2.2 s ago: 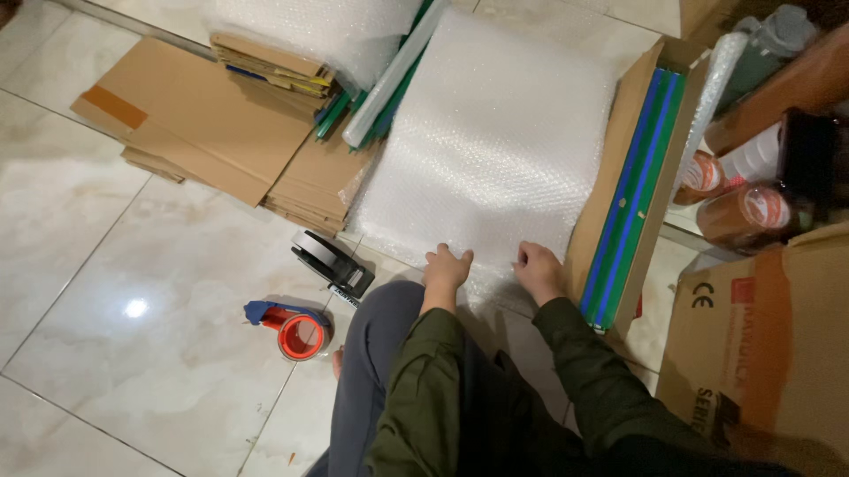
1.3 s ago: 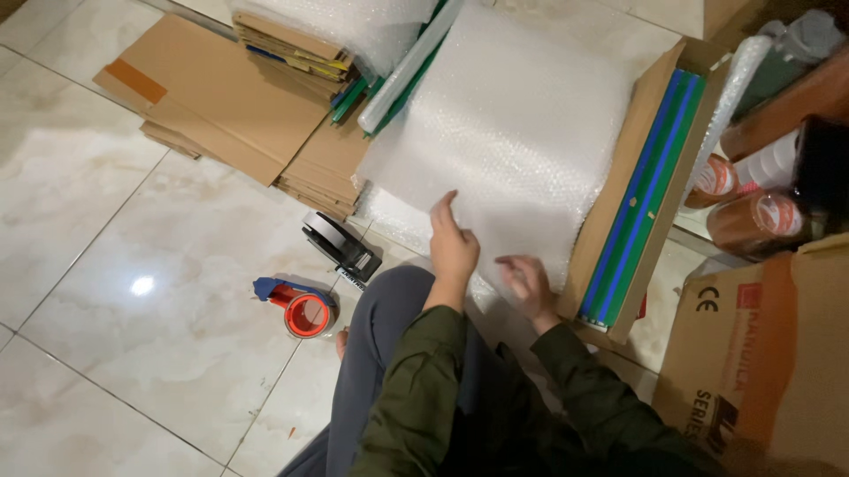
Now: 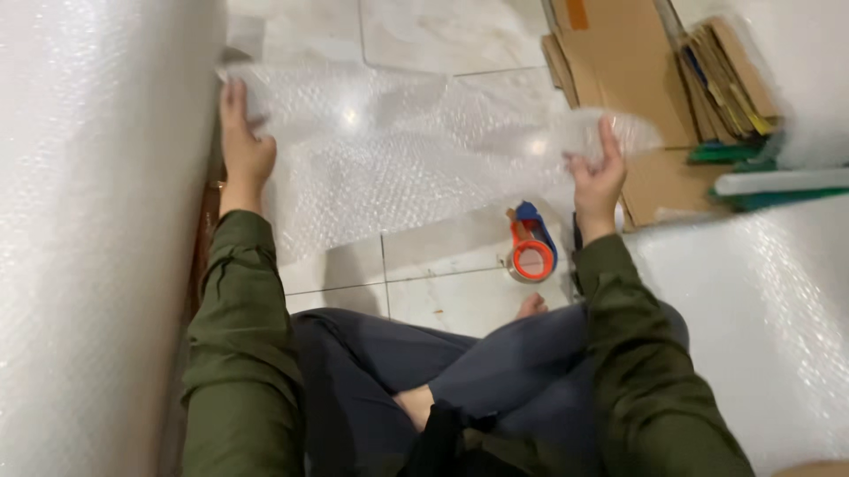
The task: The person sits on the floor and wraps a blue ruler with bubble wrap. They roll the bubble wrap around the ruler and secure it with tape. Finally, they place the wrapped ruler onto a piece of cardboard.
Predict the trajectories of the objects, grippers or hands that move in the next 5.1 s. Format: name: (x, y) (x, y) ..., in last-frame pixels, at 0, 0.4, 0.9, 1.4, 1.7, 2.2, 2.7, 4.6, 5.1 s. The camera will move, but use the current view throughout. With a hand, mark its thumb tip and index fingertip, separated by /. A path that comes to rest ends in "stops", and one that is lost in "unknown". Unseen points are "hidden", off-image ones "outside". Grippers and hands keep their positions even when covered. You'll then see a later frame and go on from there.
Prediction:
clear bubble wrap sheet: (405, 152) (431, 176) (410, 187) (385, 181) (394, 181) (426, 196) (425, 205) (434, 186) (434, 186)
red and blue tape dispenser with brown tape: (531, 248) (531, 248) (531, 248) (521, 253) (521, 247) (691, 229) (673, 233) (683, 235) (683, 235)
left hand: (264, 142)/(235, 78) (338, 197)/(328, 170) (429, 265)/(419, 231) (420, 261)/(411, 230) (422, 257)/(414, 232) (417, 258)/(413, 256) (423, 276)/(419, 268) unknown
right hand: (575, 157)/(604, 120) (534, 213)/(552, 180) (507, 230)/(543, 164) (520, 261)/(539, 222) (546, 253)/(537, 231) (719, 240)/(726, 222) (687, 239)/(700, 227) outside outside

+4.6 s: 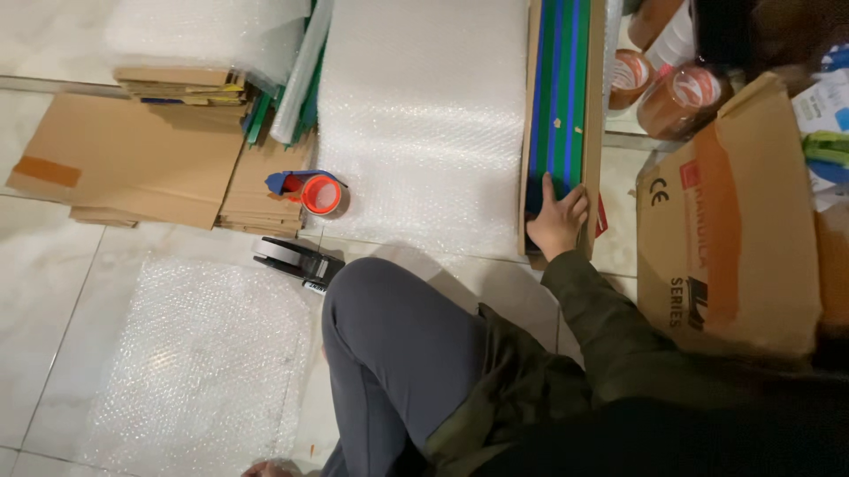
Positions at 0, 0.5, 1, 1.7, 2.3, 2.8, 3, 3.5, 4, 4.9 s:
long blue and green ruler: (570, 99) (557, 106) (555, 114) (178, 227) (251, 424) (256, 428) (251, 431) (247, 436) (248, 433) (252, 425)
right hand: (527, 215)/(549, 176) (530, 214)/(549, 168) (541, 201)/(555, 177) (286, 249)/(287, 235) (265, 369)/(258, 366) (275, 355)/(271, 358) (266, 359)/(263, 361) (262, 359)/(263, 359) (268, 357)/(265, 359) (269, 353)/(270, 355)

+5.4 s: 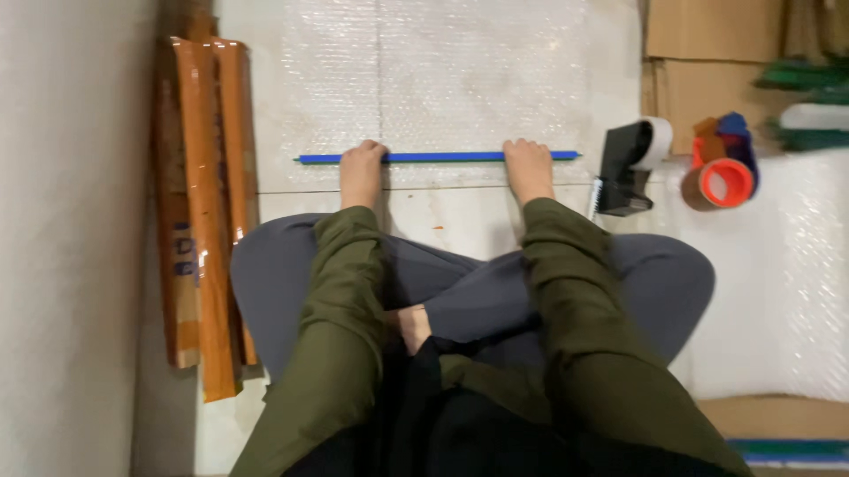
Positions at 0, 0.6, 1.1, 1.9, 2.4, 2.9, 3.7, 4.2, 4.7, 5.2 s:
left hand: (379, 156)/(387, 155) (378, 163)/(385, 156) (380, 162)/(388, 155) (377, 156)/(382, 155) (377, 159)/(383, 155) (377, 164)/(385, 153) (379, 166)/(386, 155) (380, 161)/(386, 152) (397, 167)/(399, 174) (396, 167)/(398, 167)
right hand: (512, 151)/(510, 154) (511, 152)/(509, 154) (512, 152)/(510, 155) (506, 154)/(505, 154) (506, 151)/(505, 153) (508, 150)/(505, 152) (512, 153)/(509, 155) (511, 153)/(508, 155) (489, 180)/(482, 165) (486, 185)/(480, 167)

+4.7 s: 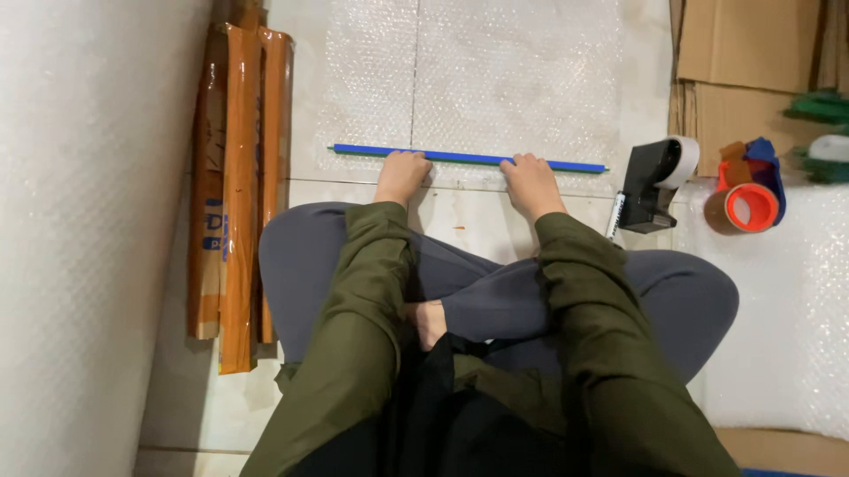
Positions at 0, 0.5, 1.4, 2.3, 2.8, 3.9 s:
left hand: (422, 168)/(424, 175) (421, 167)/(423, 168) (410, 153)/(416, 149) (411, 151)/(415, 152) (410, 150)/(415, 149) (411, 160)/(415, 149)
right hand: (511, 188)/(506, 173) (507, 193)/(503, 175) (519, 170)/(516, 159) (526, 161)/(519, 160) stops

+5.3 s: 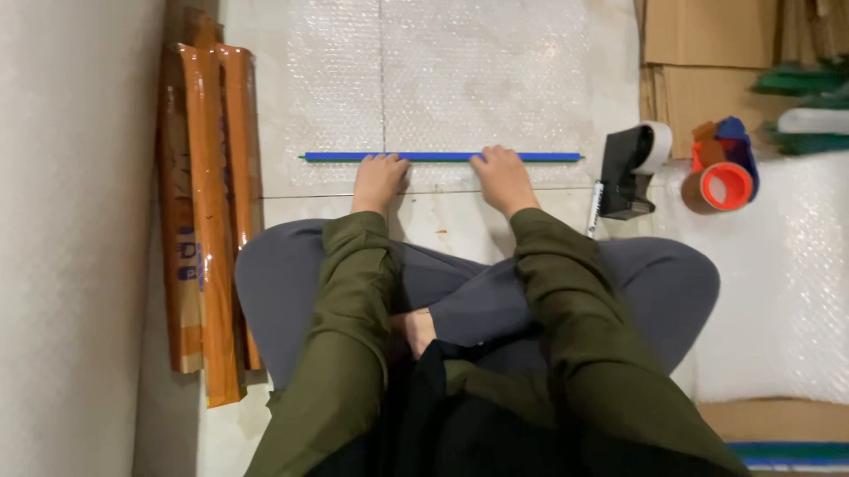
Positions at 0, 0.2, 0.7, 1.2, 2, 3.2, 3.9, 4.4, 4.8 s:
clear bubble wrap sheet: (438, 85) (438, 85) (439, 87) (440, 80) (443, 79) (441, 72) stops
left hand: (403, 184)/(403, 172) (403, 183)/(402, 177) (403, 163)/(400, 158) (397, 162)/(393, 156) (390, 152)/(390, 148) (380, 148)/(378, 149) (381, 143)/(385, 151) (382, 161)/(389, 156) (379, 163)/(387, 154)
right hand: (484, 171)/(476, 166) (475, 190)/(470, 179) (504, 163)/(503, 161) (504, 155)/(511, 156) (506, 148)/(507, 148) (505, 145)/(505, 148) (504, 147)/(508, 145) (502, 157)/(511, 155) (513, 161)/(512, 150)

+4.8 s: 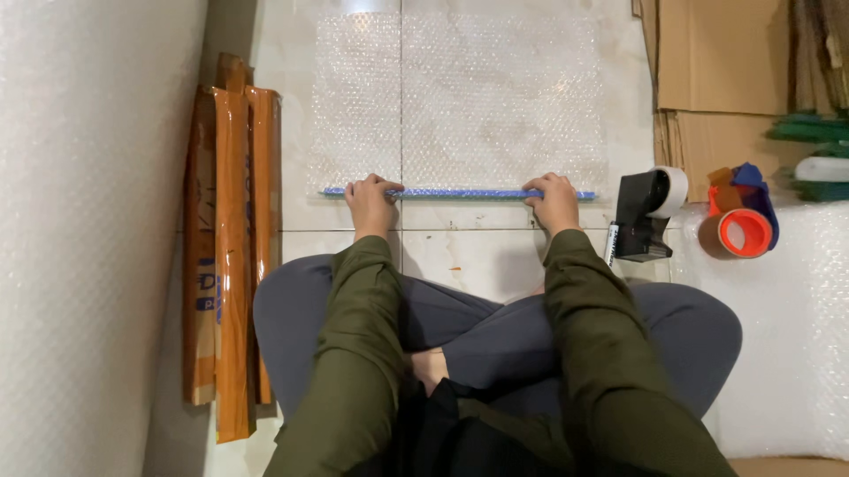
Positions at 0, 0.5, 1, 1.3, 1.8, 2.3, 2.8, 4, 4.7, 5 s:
left hand: (394, 200)/(402, 191) (391, 195)/(400, 189) (390, 195)/(401, 188) (391, 195)/(398, 190) (387, 201)/(395, 192) (391, 209)/(392, 186) (390, 196)/(386, 190) (392, 196)/(383, 188) (379, 195)/(380, 185) (378, 194)/(378, 184)

